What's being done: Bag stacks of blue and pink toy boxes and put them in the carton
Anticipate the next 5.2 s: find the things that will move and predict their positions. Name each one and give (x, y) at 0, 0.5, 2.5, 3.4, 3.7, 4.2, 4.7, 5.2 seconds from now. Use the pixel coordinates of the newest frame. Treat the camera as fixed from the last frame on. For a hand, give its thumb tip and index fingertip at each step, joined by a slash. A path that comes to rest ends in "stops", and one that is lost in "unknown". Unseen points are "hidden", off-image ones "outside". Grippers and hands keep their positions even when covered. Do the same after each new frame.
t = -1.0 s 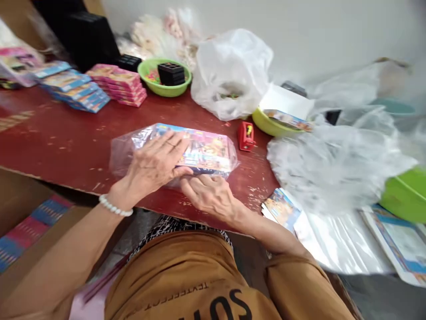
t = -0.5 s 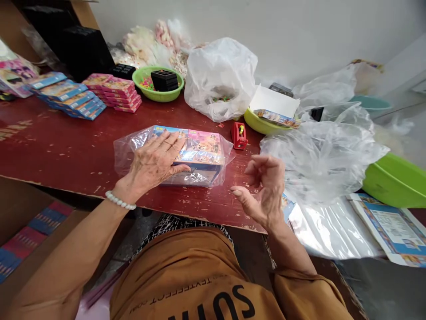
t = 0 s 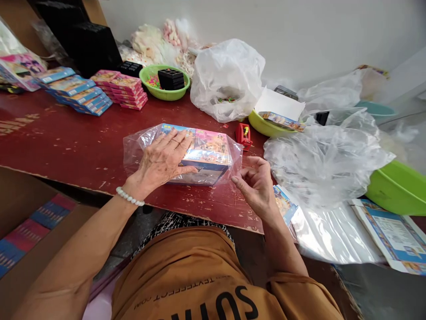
plastic-bagged pack of blue and pink toy boxes: (192, 154) (192, 153) (206, 154) (195, 149) (195, 153) (189, 151) (193, 151) (192, 153)
left hand: (194, 166)/(194, 135) (195, 169)/(194, 134) (196, 171)/(188, 141) (189, 166)/(195, 136) (188, 164)/(186, 138) (146, 167)/(146, 169) (169, 144)/(170, 143) (142, 141)/(139, 124)
right hand: (230, 175)/(244, 159) (239, 171)/(238, 176) (233, 167)/(235, 178) (269, 150)/(262, 137) (181, 166)/(178, 128) (185, 173)/(179, 132) (185, 175)/(174, 134) (185, 172)/(174, 134)

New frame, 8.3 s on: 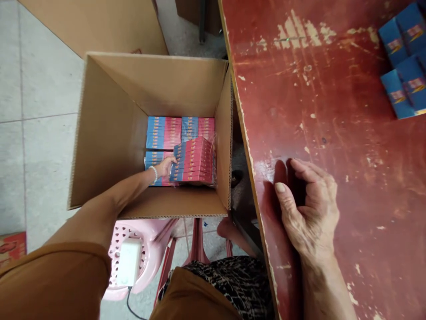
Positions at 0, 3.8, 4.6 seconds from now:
plastic-bagged pack of blue and pink toy boxes: (193, 161) hidden (200, 172)
left hand: (181, 156)/(181, 157) outside (398, 306)/(387, 276)
right hand: (275, 183)/(287, 159) outside outside

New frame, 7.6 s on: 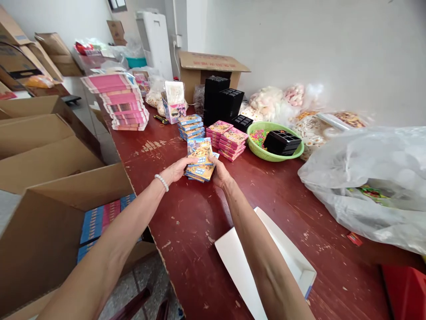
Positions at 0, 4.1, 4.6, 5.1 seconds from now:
stack of blue toy boxes: (200, 161) (269, 235) stops
stack of blue toy boxes: (191, 127) (191, 127) (183, 143) (175, 202)
left hand: (201, 160)/(202, 158) (194, 143)/(174, 126) (187, 161)/(166, 139) (185, 225)/(155, 190)

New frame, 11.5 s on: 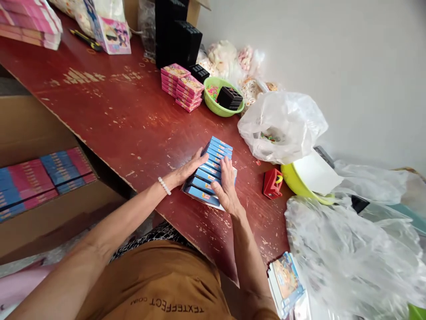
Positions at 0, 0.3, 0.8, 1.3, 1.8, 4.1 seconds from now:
right hand: (210, 182)/(223, 158) (218, 166)/(231, 144) (226, 151)/(227, 138) (234, 135)/(231, 139) (219, 128)/(219, 130) unknown

